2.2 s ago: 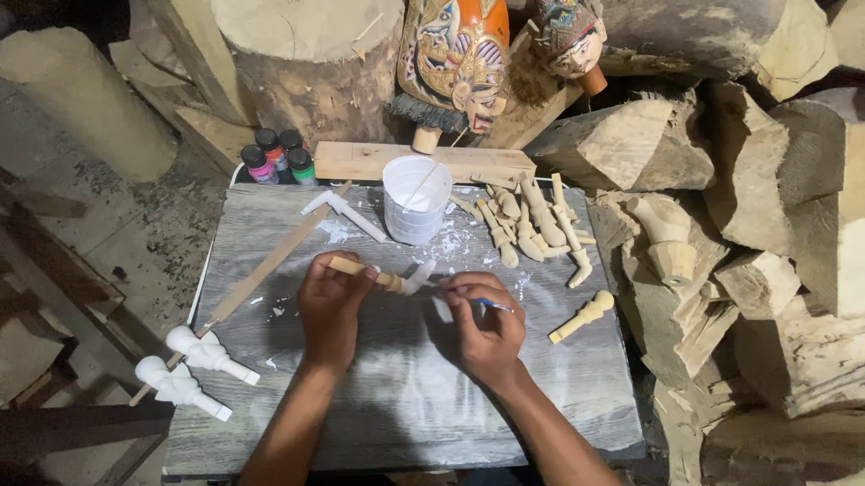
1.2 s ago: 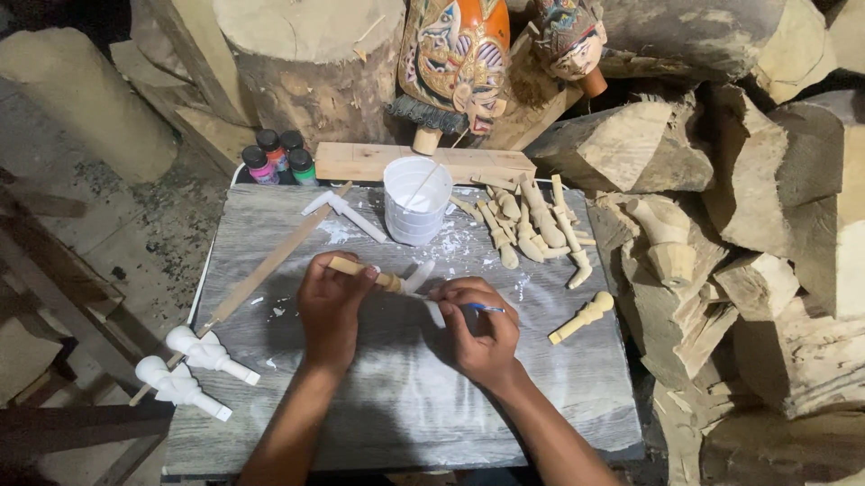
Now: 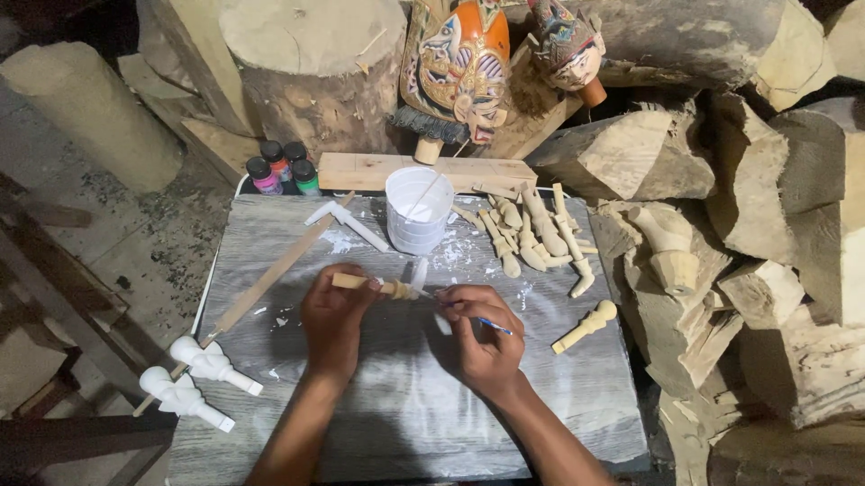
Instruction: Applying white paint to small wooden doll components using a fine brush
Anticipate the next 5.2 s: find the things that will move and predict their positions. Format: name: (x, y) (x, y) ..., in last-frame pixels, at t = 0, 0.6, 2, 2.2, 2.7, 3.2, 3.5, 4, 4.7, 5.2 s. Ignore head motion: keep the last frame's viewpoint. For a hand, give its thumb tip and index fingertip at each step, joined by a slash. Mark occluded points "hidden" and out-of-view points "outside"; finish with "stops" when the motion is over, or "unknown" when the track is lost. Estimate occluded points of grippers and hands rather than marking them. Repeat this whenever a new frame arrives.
right hand: (451, 309)/(455, 314) (453, 306)/(456, 310) (442, 312)/(452, 311) (450, 307)/(458, 308) (447, 314)/(456, 316) (436, 318)/(447, 321) (446, 313)/(453, 312) (450, 308)/(458, 309) (455, 318)/(463, 314) (455, 316)/(463, 311)

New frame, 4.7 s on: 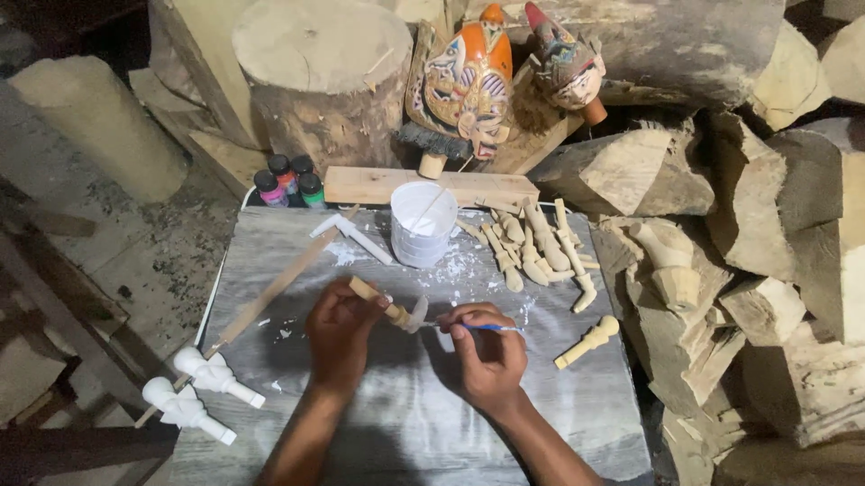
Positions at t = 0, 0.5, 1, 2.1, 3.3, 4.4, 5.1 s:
left hand: (384, 302)/(365, 297) (382, 298)/(371, 292) (381, 297)/(370, 288) (379, 295)/(372, 285) (381, 293)/(375, 278) (380, 291)/(373, 272) (374, 290)/(366, 279)

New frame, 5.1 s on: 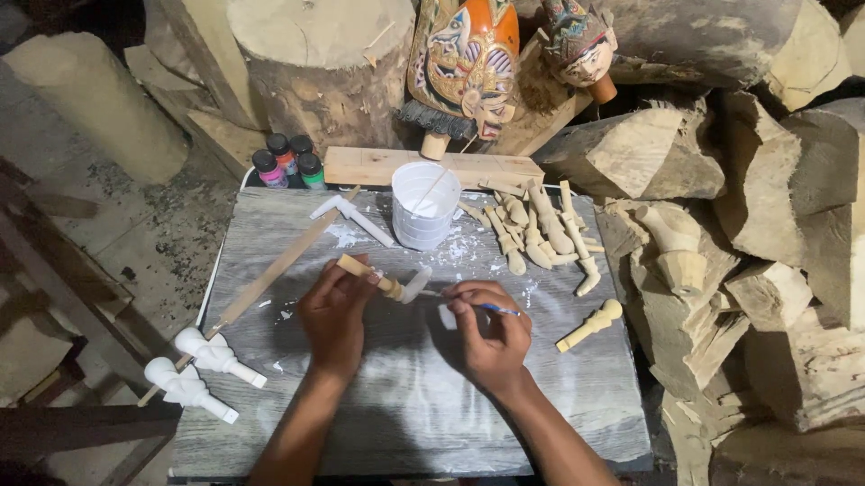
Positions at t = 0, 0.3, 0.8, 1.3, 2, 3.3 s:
fine blue paintbrush: (474, 302) (485, 300) (468, 311) (462, 315) (459, 317) (467, 307)
left hand: (375, 275)/(367, 264) (375, 276)/(367, 264) (375, 274)/(369, 265) (377, 276)/(369, 269) (383, 280)/(372, 268) (392, 287)/(383, 280)
right hand: (456, 297)/(463, 299) (468, 290)/(474, 294) (447, 303)/(454, 308) (442, 312)/(452, 313) (436, 313)/(444, 314) (447, 302)/(453, 304)

